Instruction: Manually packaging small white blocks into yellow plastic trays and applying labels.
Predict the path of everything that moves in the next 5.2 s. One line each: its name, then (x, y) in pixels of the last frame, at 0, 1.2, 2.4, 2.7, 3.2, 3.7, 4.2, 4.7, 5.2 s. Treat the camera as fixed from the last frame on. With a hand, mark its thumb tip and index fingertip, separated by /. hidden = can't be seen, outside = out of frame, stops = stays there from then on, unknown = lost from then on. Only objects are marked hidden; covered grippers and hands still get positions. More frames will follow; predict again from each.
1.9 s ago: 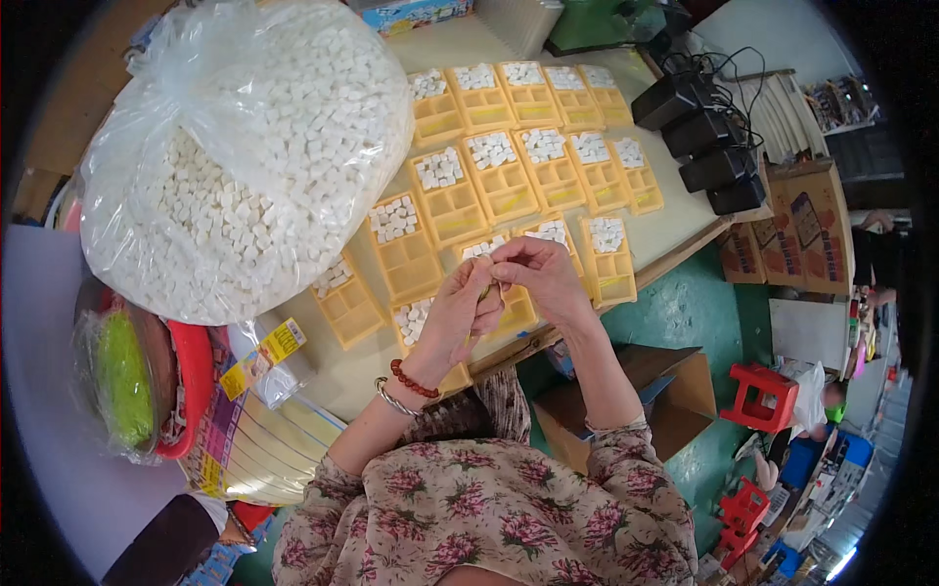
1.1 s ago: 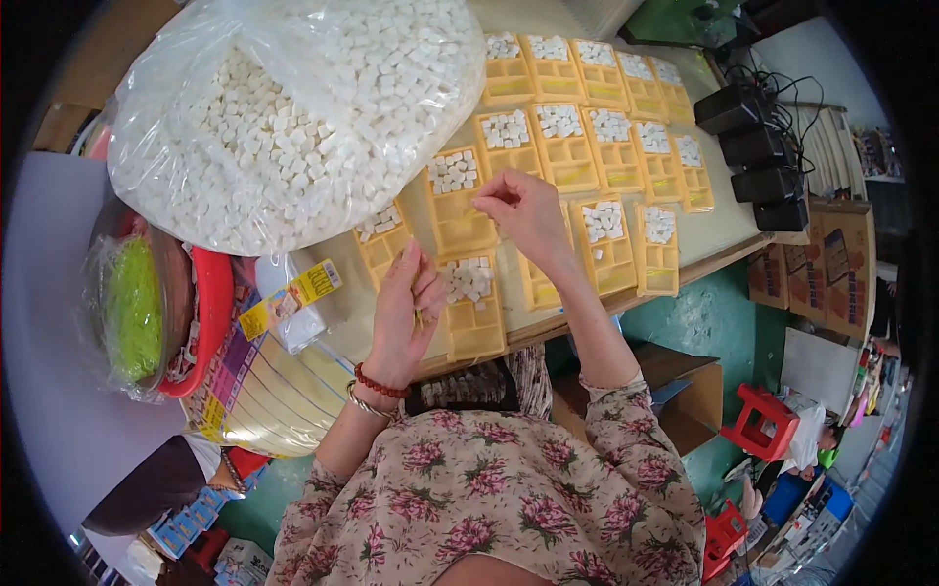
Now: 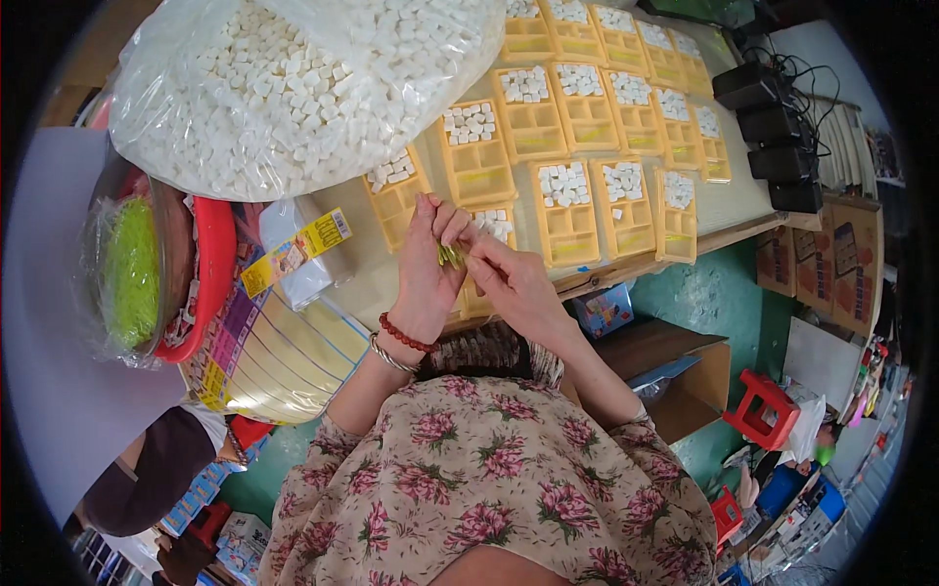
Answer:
bunch of small green plastic sticks: (449, 255) (446, 269) (391, 306) (360, 356) (177, 380) hidden hidden hidden hidden
clear bag of green sticks: (134, 272) (134, 272) (134, 272) (134, 272) (134, 272) (146, 266) (116, 292) (131, 273) (131, 273)
left hand: (415, 190)/(433, 204) (415, 208)/(433, 219) (362, 238)/(379, 248) (329, 284)/(345, 295) (113, 333)/(128, 328) (110, 235)/(113, 236) (158, 189)/(156, 179) (187, 184)/(183, 180) (168, 162)/(167, 152)
right hand: (473, 263)/(479, 267) (463, 295)/(473, 281) (458, 231)/(455, 224) (412, 234)/(417, 223) (435, 239)/(439, 232) (446, 228)/(450, 224) (423, 255)/(425, 251) (437, 291)/(435, 286) outside

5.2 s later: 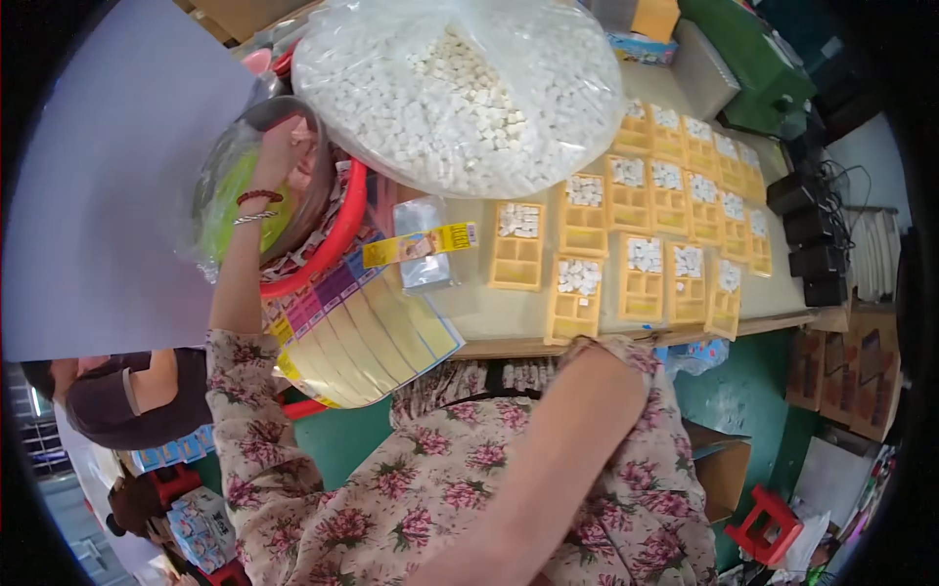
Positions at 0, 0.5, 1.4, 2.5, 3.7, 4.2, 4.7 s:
bunch of pink packets: hidden (240, 165) (440, 303) (524, 326) (567, 331) (579, 325) (587, 323)
pink packet: hidden hidden hidden hidden (580, 291) (633, 305) hidden
left hand: (302, 140)/(303, 132) (251, 160)/(255, 151) (448, 289)/(449, 279) (541, 306)/(551, 295) (585, 309)/(592, 316) (597, 305)/(603, 297) (606, 298)/(611, 296)
right hand: outside outside (522, 278)/(528, 278) (560, 305)/(558, 301) (586, 296)/(588, 289) (646, 302)/(647, 296) (625, 307)/(624, 304)

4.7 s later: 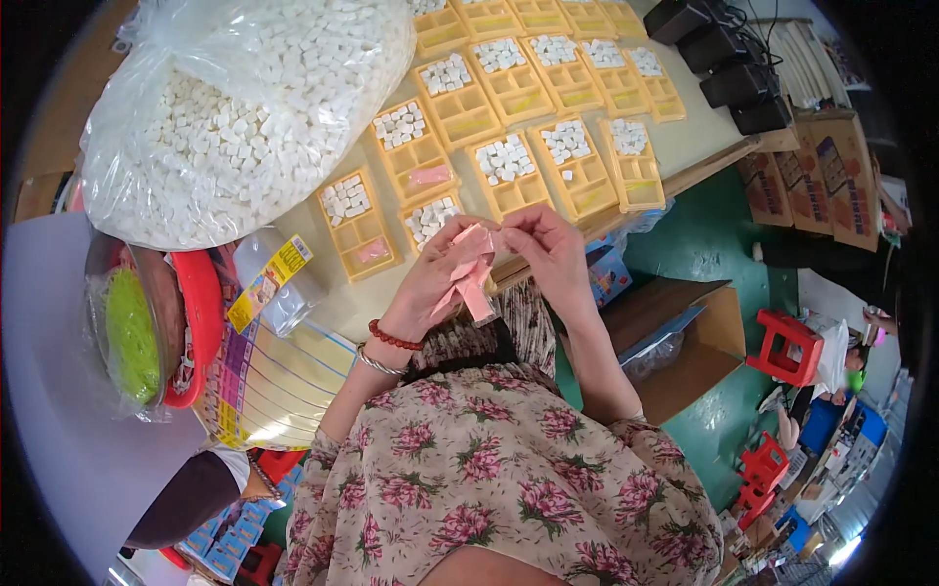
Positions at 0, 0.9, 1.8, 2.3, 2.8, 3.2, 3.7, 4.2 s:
bunch of pink packets: (469, 272) (482, 276) (483, 254) (485, 247) (442, 223) (441, 225) (415, 211) (453, 208)
pink packet: hidden hidden (535, 216) (639, 194) stops
pink packet: hidden hidden hidden hidden hidden (448, 183) (468, 128) (463, 126)
left hand: (477, 237)/(488, 227) (482, 213)/(490, 231) (499, 209)/(512, 221) (487, 207)/(494, 217) (440, 178)/(459, 182) (432, 171)/(448, 172) (405, 163)/(423, 166) (463, 169)/(481, 171)
right hand: (512, 231)/(509, 227) (501, 235)/(503, 230) (577, 206)/(571, 203) (563, 206)/(564, 190) (540, 103)/(549, 102) (449, 205)/(450, 189) (475, 122)/(474, 113) (548, 117)/(545, 110)

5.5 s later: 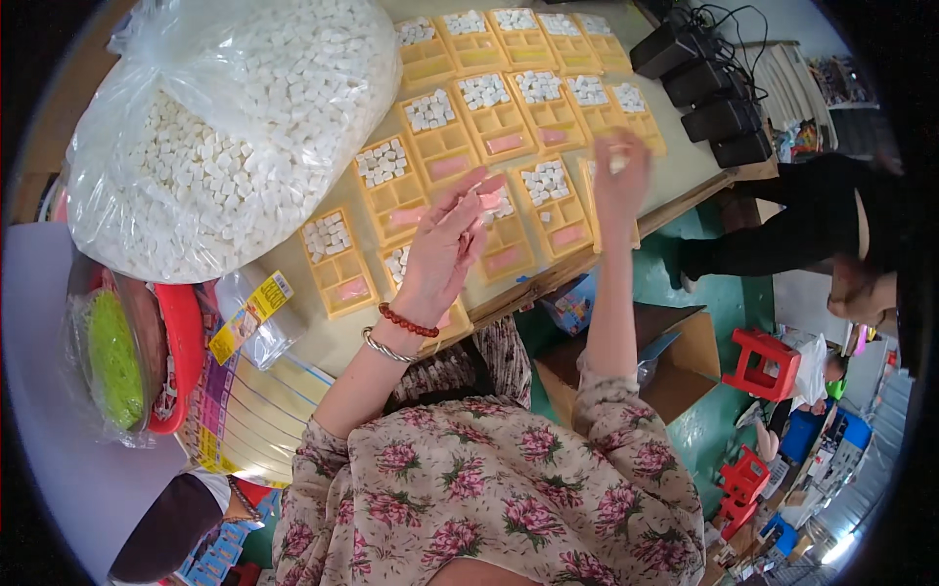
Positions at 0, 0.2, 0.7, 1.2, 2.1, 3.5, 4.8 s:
bunch of pink packets: (487, 201) (492, 221) (474, 207) (467, 200) (447, 176) hidden hidden
pink packet: hidden hidden (651, 140) (632, 144) stops
left hand: (472, 197)/(487, 174) (489, 196)/(494, 167) (468, 196)/(475, 170) (482, 209)/(478, 152) (462, 161)/(473, 140) (444, 127)/(477, 118) (212, 341)/(215, 317)
right hand: (593, 146)/(606, 139) (514, 196)/(510, 193) (652, 137)/(659, 136) (487, 192)/(487, 183) (602, 82)/(598, 82) (592, 54)/(595, 58) (555, 51)/(560, 47)

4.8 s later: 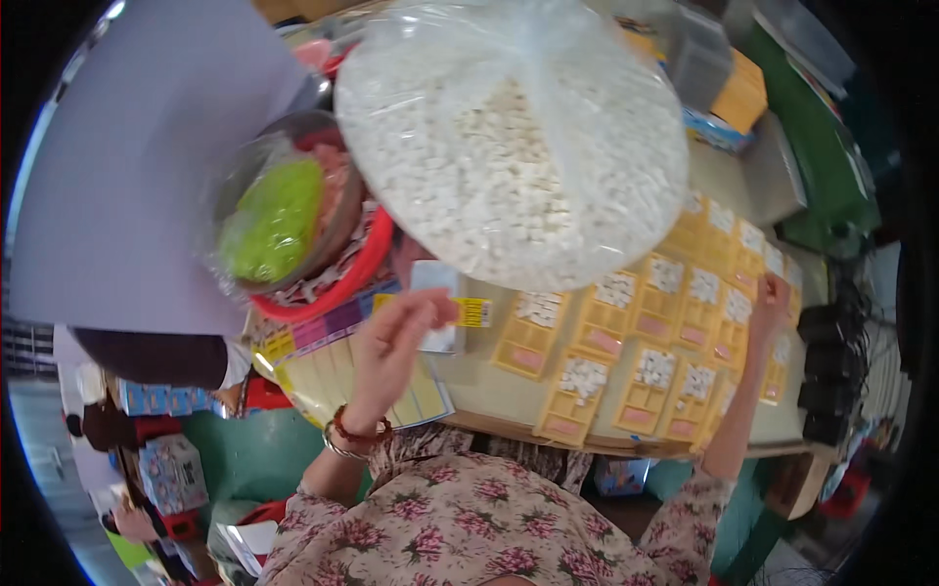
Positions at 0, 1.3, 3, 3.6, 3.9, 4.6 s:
small bunch of pink packets: hidden (290, 171) (612, 336) (637, 307) (632, 309) hidden
left hand: (421, 311)/(436, 295) (281, 179)/(282, 176) (610, 332)/(614, 330) (634, 308)/(640, 295) (623, 310)/(627, 295) (328, 298)/(321, 277)
right hand: (761, 279)/(765, 277) (649, 353)/(647, 353) (724, 254)/(730, 250) (684, 270)/(680, 270) (649, 302)/(643, 303) (717, 268)/(718, 259)

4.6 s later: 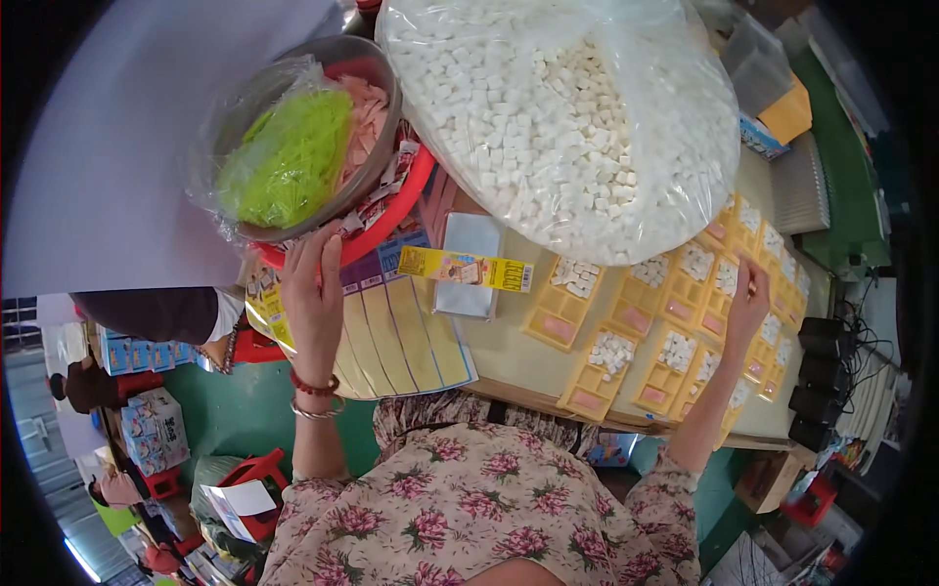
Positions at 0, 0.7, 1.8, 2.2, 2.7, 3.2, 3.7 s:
bunch of red and white sachets: hidden hidden (405, 315) (513, 370) (464, 373) (504, 414) (528, 395)
red and white sachet: hidden hidden hidden (530, 356) (551, 320) stops
left hand: (353, 248)/(344, 223) (390, 211)/(376, 212) (381, 272)/(395, 289) (520, 340)/(520, 352) (467, 329)/(474, 353) (531, 369)/(521, 400) (540, 346)/(551, 367)
right hand: (744, 267)/(745, 259) (626, 313)/(622, 300) (532, 329)/(524, 314) (541, 361)/(537, 362) (566, 330)/(569, 321) (589, 383)/(589, 382) (572, 391)/(581, 383)

